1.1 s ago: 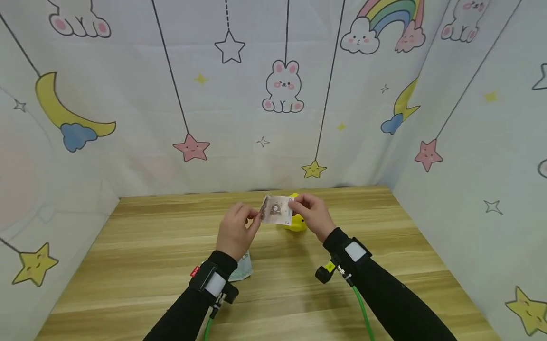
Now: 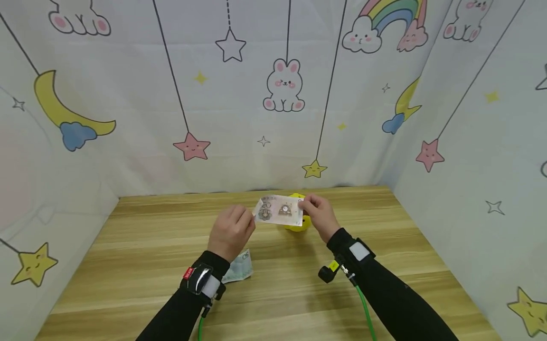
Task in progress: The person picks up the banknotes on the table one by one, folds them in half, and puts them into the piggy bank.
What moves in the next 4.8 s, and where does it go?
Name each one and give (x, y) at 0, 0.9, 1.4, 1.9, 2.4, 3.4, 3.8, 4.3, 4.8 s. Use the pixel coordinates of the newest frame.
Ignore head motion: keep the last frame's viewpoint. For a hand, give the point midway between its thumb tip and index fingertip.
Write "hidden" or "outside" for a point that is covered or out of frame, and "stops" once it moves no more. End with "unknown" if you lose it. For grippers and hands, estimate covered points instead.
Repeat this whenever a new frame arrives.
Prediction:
pinkish-brown banknote: (278, 210) (280, 203) (283, 200) (284, 201) (288, 204) (287, 214) stops
left hand: (246, 217) (270, 214) (275, 211) (278, 212) (277, 217) (270, 209) (270, 211) (269, 207) (270, 204)
right hand: (296, 203) (281, 205) (282, 205) (282, 206) (291, 203) (292, 211) stops

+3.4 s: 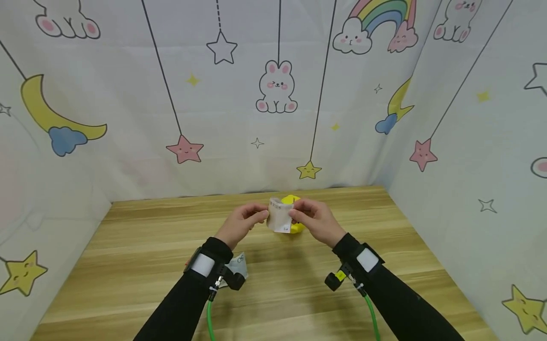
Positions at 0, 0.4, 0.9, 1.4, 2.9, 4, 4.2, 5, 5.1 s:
pinkish-brown banknote: (280, 216) (280, 216) (280, 212) (279, 214) (284, 209) (286, 206) (286, 204) stops
left hand: (264, 210) (264, 212) (263, 209) (263, 206) (265, 215) (271, 213) (273, 212) (277, 210) (277, 210)
right hand: (286, 212) (288, 211) (288, 208) (288, 209) (292, 206) (291, 203) (288, 203) (282, 202) (282, 202)

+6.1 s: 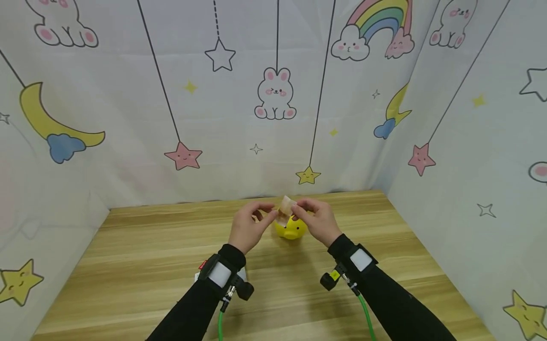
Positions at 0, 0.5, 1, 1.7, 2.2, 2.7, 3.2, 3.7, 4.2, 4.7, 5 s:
pinkish-brown banknote: (285, 210) (283, 215) (284, 216) (285, 216) (284, 215) (285, 216) (283, 219) (280, 222) (277, 222) (277, 222) (274, 217)
left hand: (272, 209) (273, 213) (274, 216) (273, 221) (272, 222) (273, 225) (273, 218) (270, 219) (268, 219) stops
right hand: (287, 207) (285, 210) (285, 211) (286, 210) (286, 210) (287, 210) (285, 214) (281, 216) (277, 215) stops

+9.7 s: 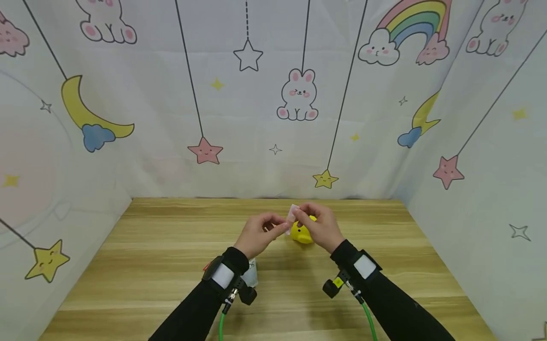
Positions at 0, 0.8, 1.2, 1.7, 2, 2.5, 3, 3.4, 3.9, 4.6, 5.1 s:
pinkish-brown banknote: (291, 218) (291, 216) (291, 215) (301, 213) (311, 209) (319, 201) (315, 204) (312, 204) (311, 204) (313, 206) hidden
left hand: (283, 225) (281, 227) (278, 225) (287, 221) (287, 212) (297, 212) stops
right hand: (290, 212) (289, 211) (289, 212) (300, 208) (310, 204) (318, 196) (314, 196) (311, 195) (307, 198) (308, 207) (306, 209)

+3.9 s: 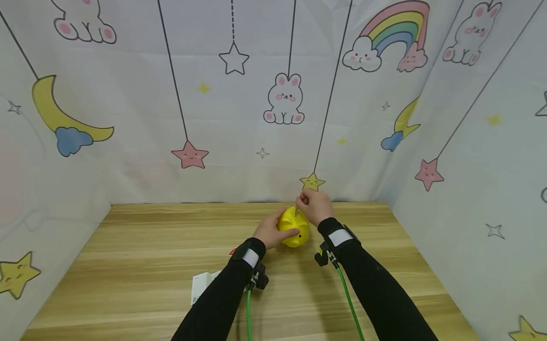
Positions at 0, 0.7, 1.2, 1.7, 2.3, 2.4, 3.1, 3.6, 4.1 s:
right hand: (295, 201) (296, 210) (293, 212) stops

